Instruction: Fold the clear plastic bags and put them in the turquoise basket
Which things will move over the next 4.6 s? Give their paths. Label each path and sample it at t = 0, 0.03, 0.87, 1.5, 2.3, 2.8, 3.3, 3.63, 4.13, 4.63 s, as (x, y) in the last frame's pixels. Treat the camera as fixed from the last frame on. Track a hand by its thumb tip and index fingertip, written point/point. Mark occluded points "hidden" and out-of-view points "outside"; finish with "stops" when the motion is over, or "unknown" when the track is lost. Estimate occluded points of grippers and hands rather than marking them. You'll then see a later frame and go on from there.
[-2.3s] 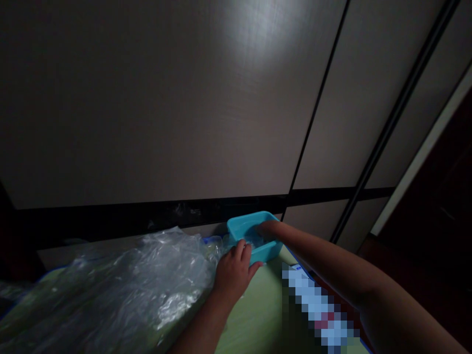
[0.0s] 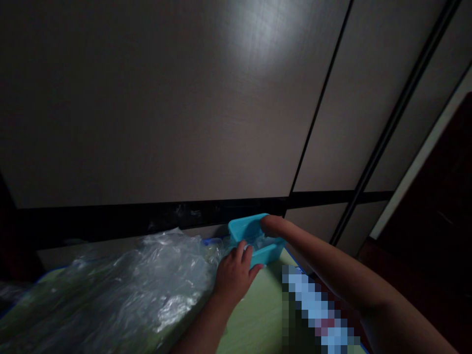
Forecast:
turquoise plastic basket: (257, 239) (257, 240) (257, 239) (285, 226) outside outside outside outside (283, 234) (272, 234)
folded clear plastic bag: (263, 242) (263, 242) (262, 240) (292, 237) outside outside outside outside (289, 245) hidden
left hand: (258, 263)/(251, 249) (258, 263)/(251, 249) (254, 259)/(248, 247) (259, 253)/(252, 221) outside outside/(273, 348) unknown

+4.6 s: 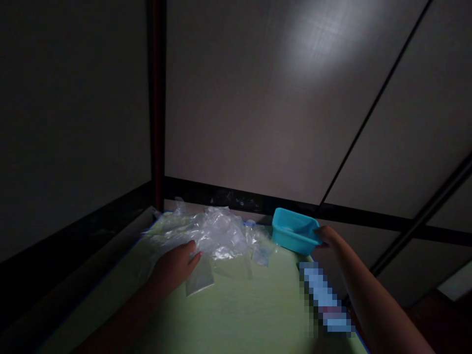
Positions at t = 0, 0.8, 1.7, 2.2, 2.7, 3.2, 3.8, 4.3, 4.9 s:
clear plastic bag: (225, 239) (225, 239) (219, 283) (210, 295) (218, 277) (217, 271) (214, 265) (211, 273) (208, 281)
left hand: (200, 253)/(194, 258) (201, 255)/(194, 260) (214, 274)/(219, 245) (215, 265)/(208, 272) (205, 256)/(197, 261) (195, 243)/(194, 244) (184, 235)/(184, 239) (186, 237)/(186, 241) unknown
right hand: (311, 228)/(311, 233) (282, 238)/(286, 242) (229, 265)/(230, 263) (230, 256)/(231, 258) (246, 245)/(247, 251) (252, 245)/(253, 250) (250, 246)/(250, 250) (240, 250)/(242, 254) (234, 260)/(234, 254)

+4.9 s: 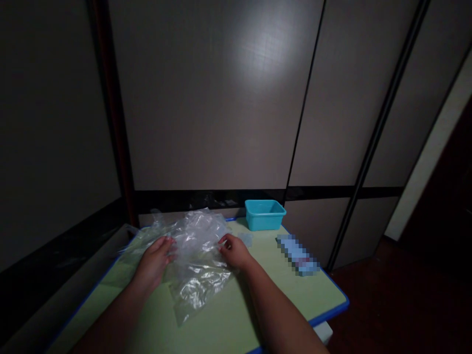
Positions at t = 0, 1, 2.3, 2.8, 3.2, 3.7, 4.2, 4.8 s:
clear plastic bag: (199, 274) (210, 264) (207, 265) (200, 288) (201, 289) (199, 289) (195, 292) (196, 296)
right hand: (220, 249)/(219, 244) (235, 233)/(231, 226) unknown

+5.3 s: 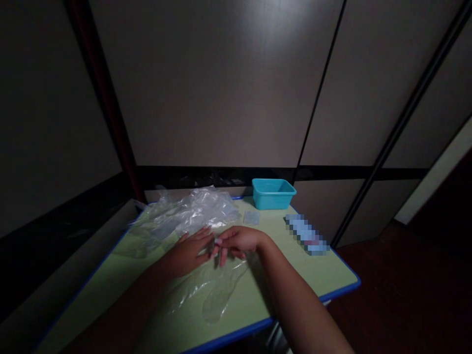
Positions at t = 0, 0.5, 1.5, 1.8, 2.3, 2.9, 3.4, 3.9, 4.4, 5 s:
clear plastic bag: (209, 273) (213, 275) (215, 275) (215, 276) (212, 278) (209, 278) (210, 280) (207, 261) (210, 264) (213, 262)
left hand: (213, 255)/(217, 237) (225, 273)/(224, 238) (219, 270)/(213, 235) (217, 264)/(214, 232) (213, 271)/(217, 241) (211, 237)/(216, 225) (210, 236)/(216, 227) (209, 240)/(218, 240) (220, 249)/(217, 253) (215, 250)/(209, 253)
right hand: (217, 242)/(214, 256) (222, 229)/(225, 214) unknown

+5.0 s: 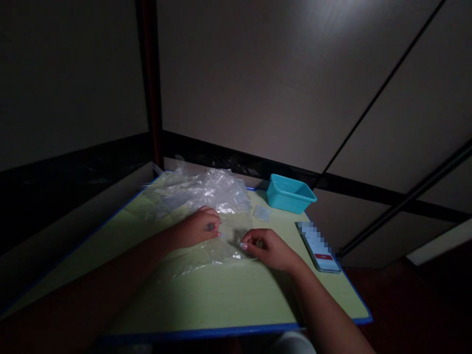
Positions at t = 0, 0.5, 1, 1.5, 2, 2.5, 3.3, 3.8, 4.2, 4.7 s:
clear plastic bag: (217, 246) (221, 245) (221, 250) (217, 249) (221, 248) (219, 250) (210, 267) (215, 269) (211, 269) (210, 267)
left hand: (221, 235)/(214, 235) (222, 231)/(218, 229) (226, 254)/(223, 247) (229, 249)/(235, 229) (225, 258)/(235, 225) (223, 264)/(236, 225) (230, 284)/(244, 239) (232, 290)/(251, 255) (226, 293)/(246, 243) (224, 247)/(231, 225)
right hand: (243, 247)/(242, 250) (261, 224)/(263, 209) (249, 257)/(251, 257) (248, 256)/(249, 255) (256, 229)/(244, 238) (248, 236)/(240, 247) (252, 255)/(251, 267) (261, 231)/(252, 255) (247, 240)/(239, 273) (260, 244)/(246, 270)

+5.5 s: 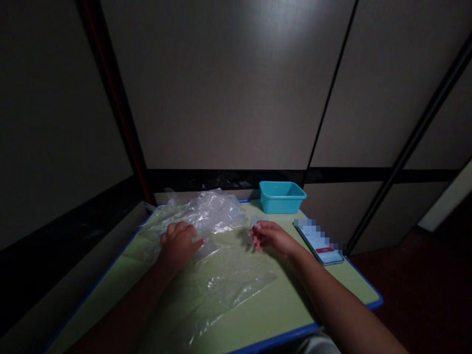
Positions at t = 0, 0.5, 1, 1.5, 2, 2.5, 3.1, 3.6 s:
clear plastic bag: (221, 281) (219, 281) (221, 280) (222, 279) (223, 279) (224, 279) (232, 276) (221, 287)
left hand: (203, 240)/(195, 238) (203, 238)/(199, 241) (222, 255)/(217, 261) (221, 261)/(224, 244) (220, 261)/(226, 240) (220, 261)/(227, 243) (225, 257)/(226, 236) (192, 219)/(207, 222)
right hand: (256, 227)/(252, 234) (255, 229)/(251, 236) (254, 232)/(250, 239) (252, 232)/(255, 237) (254, 234)/(253, 231) (249, 253)/(247, 228) (248, 246)/(247, 224) (232, 276)/(229, 245)

